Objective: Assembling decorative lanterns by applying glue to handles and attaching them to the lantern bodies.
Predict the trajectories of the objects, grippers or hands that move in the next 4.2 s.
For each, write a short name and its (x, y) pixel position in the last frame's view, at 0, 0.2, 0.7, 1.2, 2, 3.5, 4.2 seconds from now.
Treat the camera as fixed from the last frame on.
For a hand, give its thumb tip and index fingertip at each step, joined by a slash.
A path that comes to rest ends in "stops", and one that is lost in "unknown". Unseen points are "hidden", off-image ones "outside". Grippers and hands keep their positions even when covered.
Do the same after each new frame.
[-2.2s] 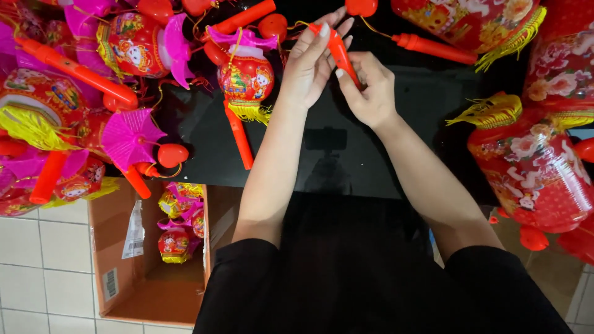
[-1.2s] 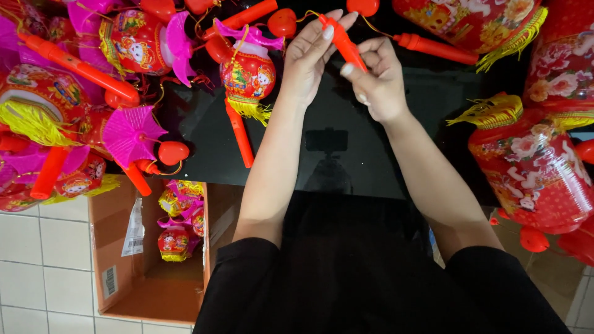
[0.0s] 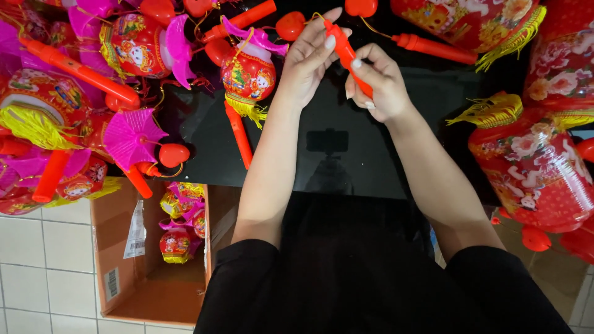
small red lantern with pink roof: (248, 74) (248, 74) (248, 74) (248, 74) (248, 74) (276, 43) (316, 52)
red plastic handle tube: (351, 61) (347, 59) (352, 65) (356, 68) (353, 74) (377, 42) (383, 47)
left hand: (333, 41)/(338, 16) (336, 39)/(330, 28) (339, 43)/(340, 26) (340, 45)/(342, 23) (344, 48)/(344, 32) (305, 61)/(266, 6) (308, 63)/(293, 22)
right hand: (355, 59)/(355, 65) (353, 57)/(350, 68) (355, 54)/(345, 61) (361, 48)/(339, 68) (360, 54)/(330, 76) (380, 36)/(364, 55) (393, 41)/(369, 63)

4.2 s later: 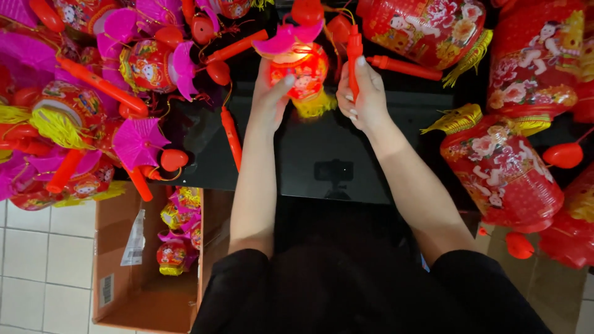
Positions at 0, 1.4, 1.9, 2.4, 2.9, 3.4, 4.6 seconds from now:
small red lantern with pink roof: (299, 70) (309, 68) (307, 78) (310, 99) (316, 138) (314, 138) (256, 72)
red plastic handle tube: (355, 65) (353, 72) (350, 76) (367, 81) (362, 128) (359, 128) (346, 96)
left hand: (293, 78)/(281, 47) (300, 71)/(305, 53) (301, 74)/(305, 60) (321, 132)/(297, 69) (311, 142)/(319, 152) (306, 142)/(318, 148) (360, 143)/(343, 143)
right hand: (362, 59)/(344, 78) (355, 59)/(341, 70) (357, 54)/(333, 60) (355, 100)/(350, 75) (365, 166)/(349, 161) (363, 166)/(346, 159) (345, 80)/(338, 92)

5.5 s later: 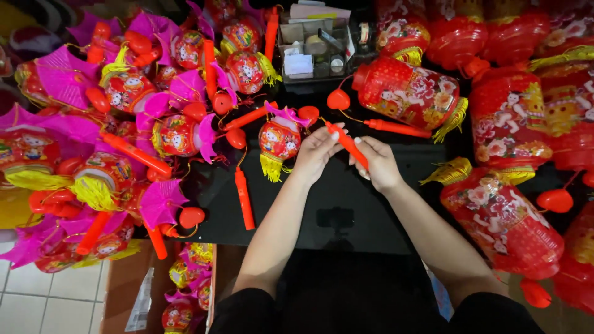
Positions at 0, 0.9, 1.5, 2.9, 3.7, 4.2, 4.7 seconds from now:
red plastic handle tube: (349, 147) (343, 147) (344, 142) (343, 141) (345, 140) (321, 172) (317, 151)
left hand: (336, 134)/(339, 123) (321, 128)/(323, 130) (320, 126)/(322, 126) (318, 126)/(321, 124) (314, 125)/(318, 123) (308, 122)/(317, 125) (306, 124)/(319, 124)
right hand: (358, 140)/(351, 148) (345, 158)/(354, 148) (350, 153)/(357, 146) (355, 151)/(358, 143) (351, 149)/(354, 144) (328, 185)/(316, 181) (310, 158)/(320, 158)

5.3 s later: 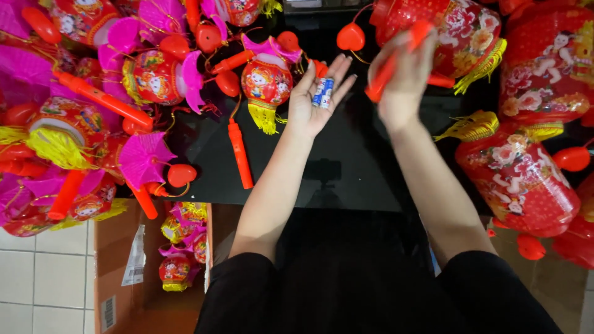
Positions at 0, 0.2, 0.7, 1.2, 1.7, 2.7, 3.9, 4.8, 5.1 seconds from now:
red plastic handle tube: (394, 63) (340, 94) (349, 84) (377, 89) (335, 92) (332, 86) (339, 94) (341, 90) (345, 87)
blue and white battery: (318, 92) (324, 91) (327, 95) (330, 99) stops
blue and white battery: (327, 93) (332, 96) (345, 88) (344, 82) (344, 82) (344, 82) (344, 82) (344, 82) hidden
left hand: (312, 64)/(322, 67) (315, 67)/(329, 61) (328, 70)/(325, 65) (318, 70)/(318, 65) (314, 67)/(318, 63) (311, 70)/(316, 52) (313, 71)/(317, 53) (318, 75)/(322, 56) (325, 71)/(324, 58)
right hand: (411, 39)/(392, 48) (327, 101)/(337, 87) (344, 95)/(346, 68) (362, 84)/(367, 71) (340, 105)/(339, 109) (350, 103)/(356, 112) (336, 110)/(356, 102) (354, 91)/(343, 107) (347, 95)/(352, 96)

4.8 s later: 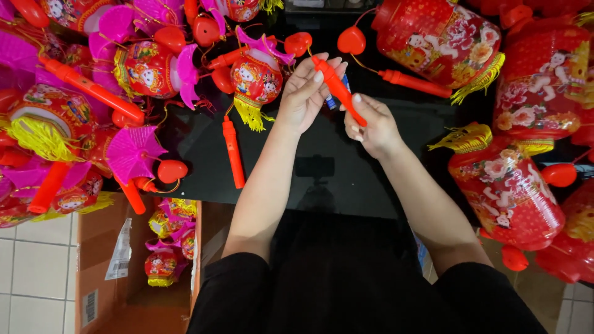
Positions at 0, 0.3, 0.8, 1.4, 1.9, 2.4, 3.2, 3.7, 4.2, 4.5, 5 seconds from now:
small red lantern with pink roof: (256, 78) (256, 78) (256, 78) (256, 78) (256, 78) (256, 78) (256, 78) (256, 78) (242, 99) (286, 168) (175, 248)
red plastic handle tube: (343, 94) (347, 90) (348, 96) (347, 93) (350, 93) (347, 95) (345, 96) (341, 97) (344, 98) (360, 128) (181, 172)
left hand: (320, 76)/(325, 57) (327, 73)/(327, 59) (328, 79)/(332, 58) (333, 76)/(335, 55) (338, 75)/(339, 55) (338, 76)/(335, 58) (335, 76)/(334, 62) (322, 70)/(331, 64) (319, 108)/(328, 90) (282, 233)/(262, 218) (182, 262)/(137, 254)
right hand: (355, 95)/(343, 110) (348, 99)/(353, 99) (360, 91)/(350, 115) (355, 95)/(346, 95) (353, 95)/(347, 98) (349, 98)/(343, 101) (347, 99)/(341, 104) (341, 106)/(339, 112) (340, 122)/(334, 92) (338, 158)/(336, 125) (177, 218)/(165, 199)

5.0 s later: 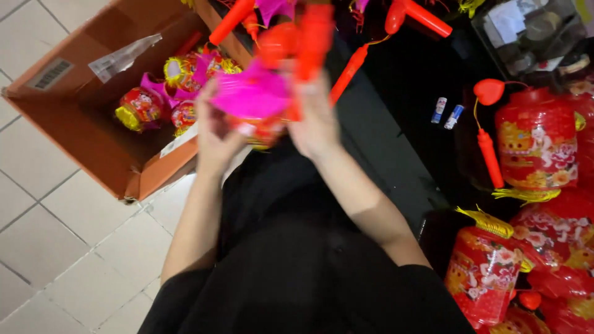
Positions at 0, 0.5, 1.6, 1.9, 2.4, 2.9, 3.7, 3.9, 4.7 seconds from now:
small red lantern with pink roof: (252, 109) (181, 102) (193, 102) stops
red plastic handle tube: (309, 56) (195, 95) (223, 70) stops
small red lantern with pink roof and handle: outside outside outside outside (478, 49) (483, 104) (477, 91) (483, 92) (523, 92)
left hand: (248, 127)/(212, 81) (164, 99)/(159, 102) (363, 107)/(362, 77) (370, 105)/(366, 73) (447, 100)/(466, 0) (479, 136)/(506, 81) (486, 125)/(494, 101) (479, 129)/(488, 107) (488, 83)/(484, 87)
right hand: (295, 88)/(295, 63) (198, 121)/(200, 100) (381, 25)/(414, 4) (407, 10)/outside outside outside outside/(592, 81) outside/(585, 84) outside/(593, 120)

